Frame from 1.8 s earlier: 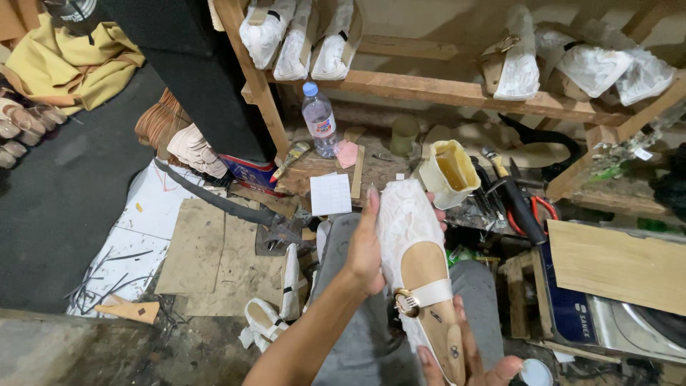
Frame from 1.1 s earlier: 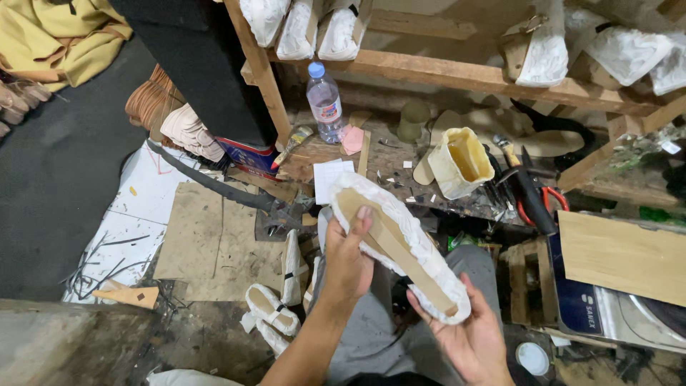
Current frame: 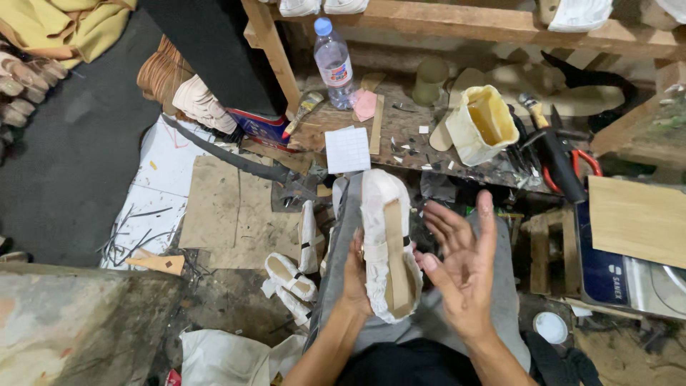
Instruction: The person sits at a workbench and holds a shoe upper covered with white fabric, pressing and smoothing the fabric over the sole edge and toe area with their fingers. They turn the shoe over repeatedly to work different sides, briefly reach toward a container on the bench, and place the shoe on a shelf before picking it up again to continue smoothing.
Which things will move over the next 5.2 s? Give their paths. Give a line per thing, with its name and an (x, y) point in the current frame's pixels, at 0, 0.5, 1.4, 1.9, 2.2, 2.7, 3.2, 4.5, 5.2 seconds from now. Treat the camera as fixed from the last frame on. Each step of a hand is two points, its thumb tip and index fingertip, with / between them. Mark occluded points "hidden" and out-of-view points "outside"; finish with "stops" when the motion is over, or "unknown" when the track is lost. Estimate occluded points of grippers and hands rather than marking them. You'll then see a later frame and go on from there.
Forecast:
white lace shoe with buckle strap: (388, 247) (385, 260) (320, 252) (411, 247) (440, 256) (430, 263) (426, 258) (418, 251) (418, 251)
left hand: (354, 240)/(400, 237) (351, 251)/(354, 220) (306, 275)/(293, 253) (404, 291)/(381, 266) (430, 304)/(415, 290) (417, 313)/(406, 304) (416, 314)/(401, 302) (413, 305)/(398, 289) (413, 298)/(396, 283)
right hand: (423, 263)/(487, 200) (409, 328)/(459, 231) (497, 101)/(507, 129) (566, 203)/(514, 188) (544, 363)/(461, 270) (510, 360)/(454, 286) (481, 331)/(446, 264) (460, 342)/(430, 292) (465, 339)/(430, 287)

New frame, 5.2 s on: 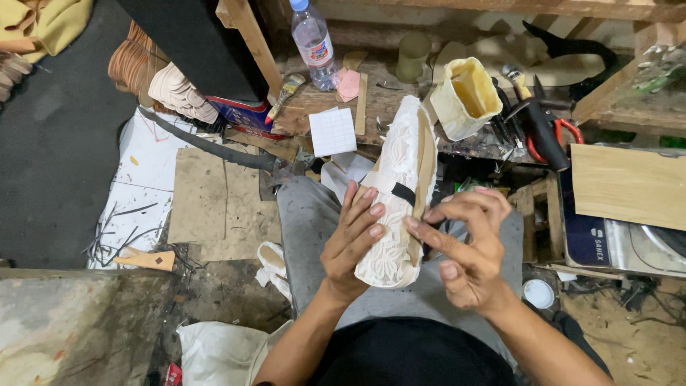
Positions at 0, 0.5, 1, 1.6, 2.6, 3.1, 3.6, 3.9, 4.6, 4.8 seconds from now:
white lace shoe with buckle strap: (400, 195) (400, 195) (400, 196) (401, 205) (398, 210) (430, 183) (435, 175) (390, 199) (350, 180) (375, 170)
left hand: (397, 242)/(380, 227) (400, 244)/(383, 227) (397, 246)/(382, 231) (396, 260)/(382, 243) (397, 263)/(369, 235) (394, 243)/(374, 195) (398, 236)/(380, 183) (381, 248)/(349, 206) (354, 219)/(321, 189) (375, 210)/(352, 183)
right hand: (446, 264)/(412, 225) (439, 269)/(413, 233) (441, 252)/(414, 226) (438, 262)/(414, 235) (464, 256)/(435, 234) (497, 163)/(582, 91) (505, 151)/(590, 79) (462, 139)/(476, 95) (466, 85)/(477, 100) (493, 145)/(456, 150)

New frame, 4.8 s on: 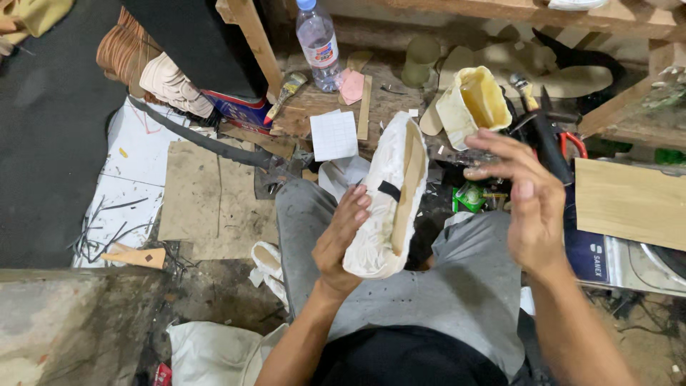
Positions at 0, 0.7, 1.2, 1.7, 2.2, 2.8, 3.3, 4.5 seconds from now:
white lace shoe with buckle strap: (388, 196) (422, 224) (420, 223) (418, 223) (414, 224) (412, 226) (412, 226) (417, 241)
left hand: (385, 236)/(364, 211) (411, 268)/(403, 250) (408, 263)/(400, 244) (410, 261)/(400, 241) (406, 259)/(399, 238) (405, 259)/(399, 236) (408, 261)/(398, 236) (416, 270)/(405, 230)
right hand: (522, 186)/(475, 181) (487, 287)/(449, 236) (478, 298)/(444, 252) (477, 313)/(434, 266) (472, 314)/(432, 269) (472, 312)/(426, 265) (468, 314)/(432, 263) (466, 312)/(428, 268)

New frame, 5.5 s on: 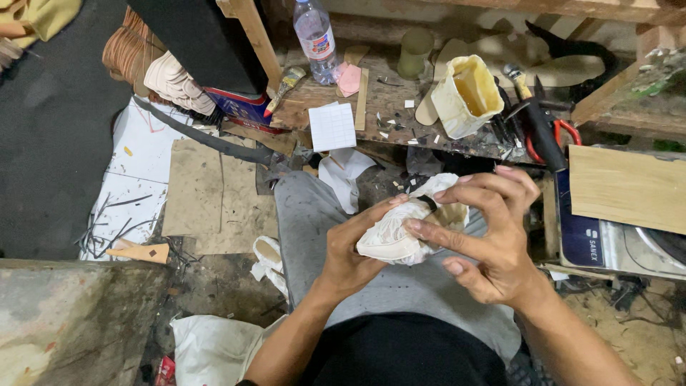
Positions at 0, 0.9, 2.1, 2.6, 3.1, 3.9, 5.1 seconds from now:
white lace shoe with buckle strap: (407, 223) (407, 232) (406, 235) (404, 231) (394, 201) (389, 199) (357, 218)
left hand: (408, 246)/(399, 200) (401, 259)/(399, 202) (403, 263)/(401, 207) (397, 254)/(398, 204) (395, 235)/(384, 193) (386, 232)/(381, 197) (290, 210)/(316, 183)
right hand: (442, 265)/(413, 224) (440, 264)/(413, 226) (436, 273)/(415, 240) (447, 267)/(419, 237) (446, 265)/(417, 235) (445, 235)/(411, 226) (515, 79)/(501, 73)

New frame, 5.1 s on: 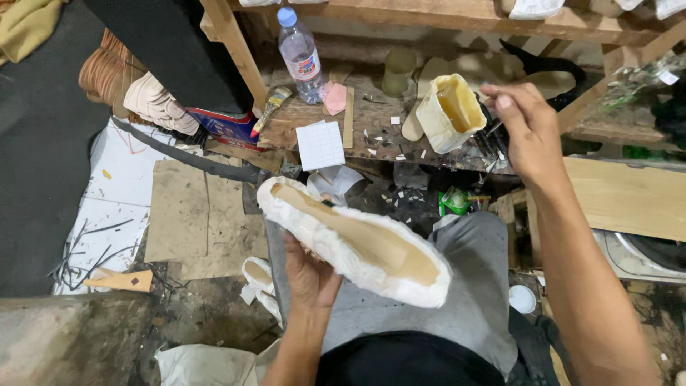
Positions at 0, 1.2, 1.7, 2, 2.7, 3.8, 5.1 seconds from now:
white lace shoe with buckle strap: (354, 240) (388, 268) (391, 274) (390, 275) (389, 276) (385, 281) (377, 280)
left hand: (285, 237)/(310, 206) (358, 242)/(372, 213) (362, 243)/(371, 215) (363, 241)/(373, 217) (357, 243)/(367, 212) (360, 250)/(366, 220) (344, 252)/(374, 217)
right hand: (501, 101)/(486, 95) (452, 239)/(414, 200) (448, 243)/(412, 208) (432, 251)/(404, 217) (425, 254)/(399, 218) (419, 257)/(403, 226) (460, 273)/(430, 247)

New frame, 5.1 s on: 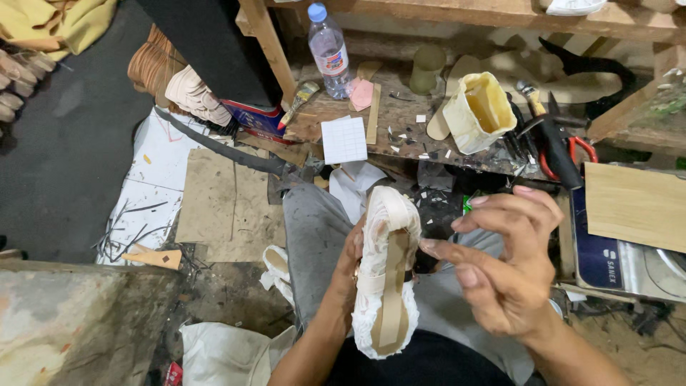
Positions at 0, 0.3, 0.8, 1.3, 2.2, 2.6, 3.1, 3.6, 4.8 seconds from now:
white lace shoe with buckle strap: (386, 272) (382, 271) (379, 267) (361, 266) (400, 261) stops
left hand: (353, 241)/(388, 211) (352, 248)/(399, 211) (353, 220)/(396, 213) (327, 237)/(370, 227) (377, 251)/(379, 204) (374, 251)/(374, 206) (361, 250)/(375, 207) (365, 252)/(378, 208) (364, 242)/(377, 205)
right hand: (464, 267)/(437, 240) (518, 285)/(527, 199) (610, 163)/(648, 98) (456, 103)/(482, 107) (466, 263)/(423, 193) (446, 264)/(426, 207) (429, 270)/(416, 219) (429, 283)/(414, 234) (418, 290)/(404, 254)

